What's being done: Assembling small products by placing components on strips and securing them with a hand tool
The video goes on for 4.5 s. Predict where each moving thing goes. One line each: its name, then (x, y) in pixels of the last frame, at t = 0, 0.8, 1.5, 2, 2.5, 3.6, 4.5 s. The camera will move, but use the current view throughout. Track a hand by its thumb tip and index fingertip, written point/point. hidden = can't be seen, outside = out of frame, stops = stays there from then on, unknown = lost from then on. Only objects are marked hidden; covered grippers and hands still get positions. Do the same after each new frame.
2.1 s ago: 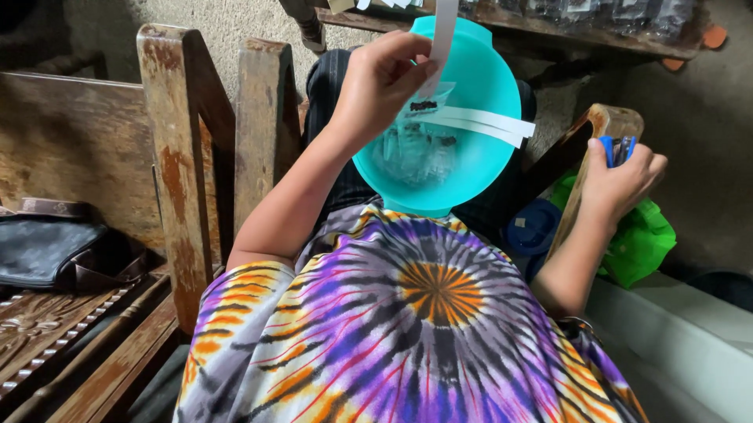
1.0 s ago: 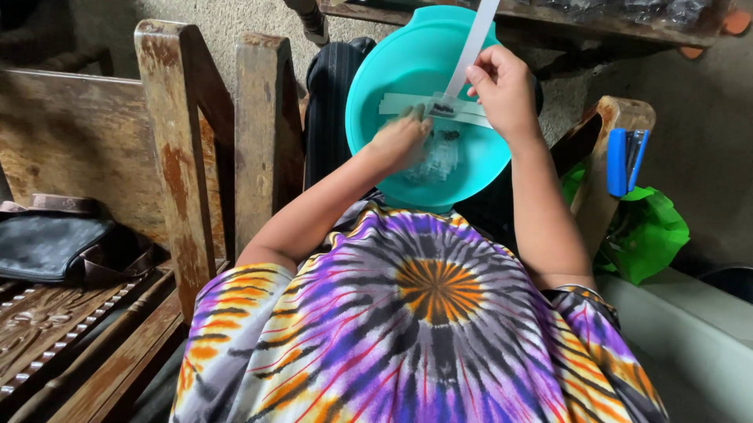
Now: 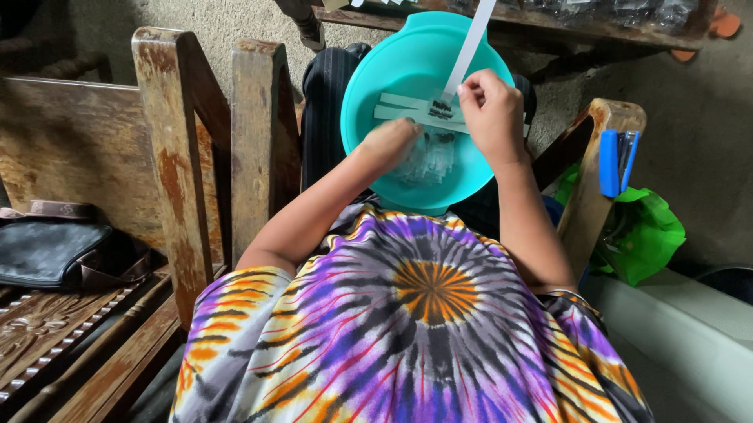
small clear packet of dark bits: hidden hidden hidden hidden (443, 107) (461, 110) (467, 115)
left hand: (408, 151)/(411, 142) (404, 146)/(405, 142) (403, 139)/(401, 141) (423, 132)/(418, 126) (440, 109)/(449, 81) (454, 97)/(442, 72) (461, 103)/(459, 99)
right hand: (462, 87)/(466, 93) (449, 103)/(454, 104) (444, 111)/(450, 110) (434, 137)/(435, 122) (444, 112)/(446, 111) (470, 100)/(497, 84) (482, 108)/(491, 99)

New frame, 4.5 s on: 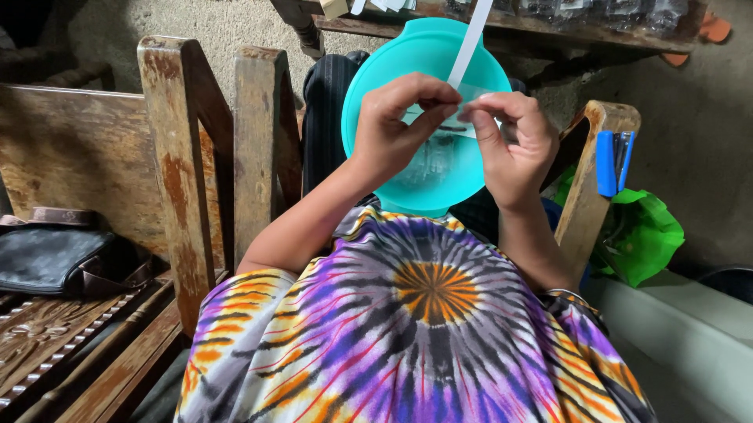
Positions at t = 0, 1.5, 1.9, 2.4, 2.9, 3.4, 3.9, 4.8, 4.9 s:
left hand: (455, 106)/(453, 102) (454, 108)/(466, 102) (459, 110)/(458, 114) (463, 123)/(462, 126) (456, 115)/(458, 121) (443, 106)/(433, 108) (463, 114)/(479, 103) (456, 103)/(469, 99) (454, 105)/(467, 99)
right hand: (476, 111)/(484, 102) (479, 107)/(484, 109) (474, 115)/(477, 113) (472, 118)/(476, 123) (476, 121)/(485, 98) (489, 112)/(491, 115) (495, 99)/(497, 107) (484, 101)/(492, 104) (483, 102)/(488, 107)

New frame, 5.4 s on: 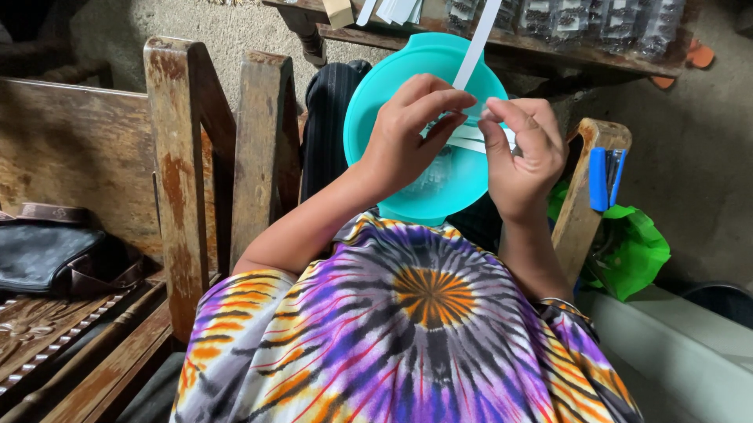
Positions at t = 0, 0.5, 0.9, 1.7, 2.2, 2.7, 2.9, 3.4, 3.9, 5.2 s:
white strip with attached packets: (467, 66) (467, 66) (467, 66) (467, 66) (467, 66) (467, 66) (467, 66) (467, 66) (466, 63) (493, 78)
small clear packet of dark bits: (473, 122) (474, 125) (477, 127) (471, 129) (465, 130) (493, 115) (476, 119) (486, 103) (484, 110) (474, 127)
left hand: (460, 112)/(471, 100) (466, 109)/(479, 103) (469, 111)/(482, 105) (458, 118)/(457, 121) (462, 128)/(460, 121) (433, 96)/(437, 83) (469, 107)/(471, 99) (462, 78)/(467, 77) (451, 84)/(467, 86) (447, 110)/(493, 89)
right hand: (487, 116)/(492, 102) (490, 114)/(490, 111) (492, 112)/(494, 111) (499, 113)/(497, 118) (470, 125)/(471, 122) (508, 99)/(512, 107) (488, 104)/(489, 108) (504, 93)/(501, 92) (500, 103)/(499, 103) (480, 113)/(484, 115)

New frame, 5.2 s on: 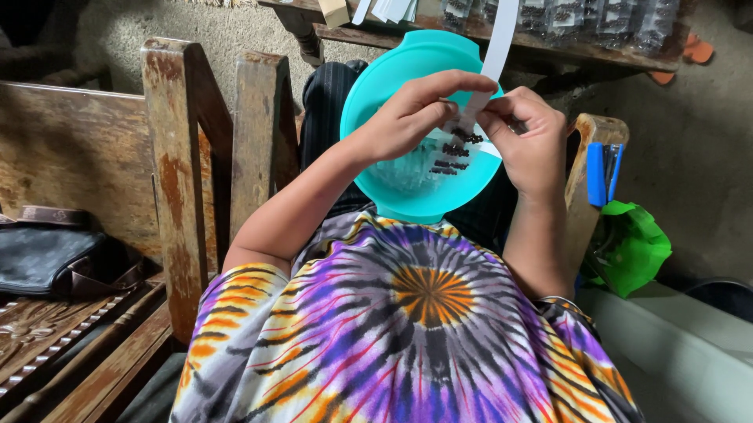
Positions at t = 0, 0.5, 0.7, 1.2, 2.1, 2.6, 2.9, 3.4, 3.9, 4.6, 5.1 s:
blue stapler: (604, 174) (604, 174) (604, 174) (604, 174) (604, 174) (606, 162) (611, 157) (537, 118) (495, 114) (475, 121) (483, 140)
white strip with attached packets: (488, 75) (488, 73) (491, 70) (493, 74) (486, 49) (472, 46) (464, 56) (487, 49) (473, 37) (495, 18) (543, 10)
small clear packet of dark bits: (471, 126) (469, 123) (469, 122) (472, 120) (462, 116) (449, 125) (446, 129) (453, 128) (446, 113) hidden hidden
left hand: (444, 108)/(489, 87) (449, 104)/(491, 83) (450, 105)/(493, 84) (467, 103)/(465, 104) (453, 103)/(460, 96) (436, 108)/(443, 101) (433, 111)/(440, 104) (446, 108)/(456, 102) (440, 96)/(443, 91) (455, 104)/(460, 96) (473, 157)/(473, 116)
right hand: (477, 111)/(480, 113) (478, 108)/(482, 113) (479, 106)/(481, 111) (487, 103)/(489, 109) (482, 104)/(496, 84) (588, 160)/(633, 159) (592, 151)/(628, 153) (540, 124)/(538, 88) (475, 137)/(492, 79) (450, 138)/(476, 105) (461, 156)/(485, 128)

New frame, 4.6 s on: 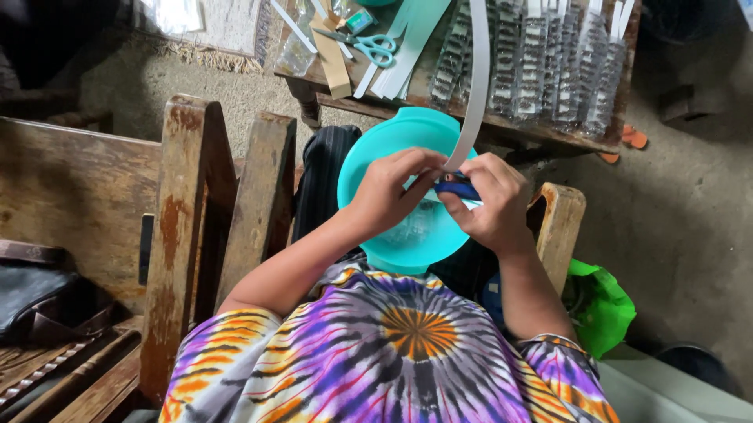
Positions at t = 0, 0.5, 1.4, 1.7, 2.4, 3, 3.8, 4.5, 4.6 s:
blue stapler: (459, 186) (465, 201) (573, 218) (572, 228) stops
white strip with attached packets: (474, 112) (509, 109) (462, 118) (508, 164) (524, 142) (473, 130) stops
left hand: (442, 171)/(446, 165) (456, 215)/(457, 182) (445, 176)/(455, 154) (460, 219)/(468, 211) (437, 171)/(439, 157) (397, 203)/(398, 185) (403, 216)/(401, 217) (400, 209)/(397, 214) (400, 210)/(398, 214)
right hand: (438, 198)/(459, 173) (446, 214)/(466, 192) (555, 209)/(595, 209) (492, 219)/(508, 185) (501, 140)/(505, 141) (478, 127)/(478, 135) (490, 168)/(500, 152) (477, 178)/(484, 163) (477, 178)/(484, 163)

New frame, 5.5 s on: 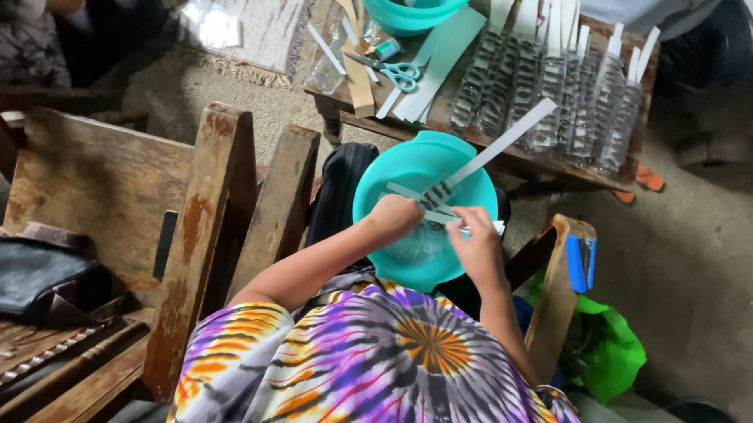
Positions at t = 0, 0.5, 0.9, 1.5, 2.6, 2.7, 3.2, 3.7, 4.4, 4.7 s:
small clear packet of dark bits: hidden hidden hidden (449, 213) (458, 194) (458, 193) (457, 189) (464, 183) (460, 186) (458, 192)
left hand: (411, 214)/(408, 222) (449, 223)/(444, 216) (451, 215)/(447, 212) (451, 214)/(447, 209) (457, 193)/(459, 163) (454, 188)/(457, 159) (456, 186)/(455, 153) (456, 177)/(454, 144) (456, 174)/(462, 169) (454, 177)/(462, 174)
right hand: (449, 227)/(452, 211) (440, 222)/(439, 221) (443, 220)/(443, 219) (450, 215)/(451, 213) (465, 186)/(468, 192) (466, 187)/(470, 192) (461, 185)/(493, 157) (479, 178)/(506, 170) (470, 184)/(479, 183) (470, 188)/(476, 188)

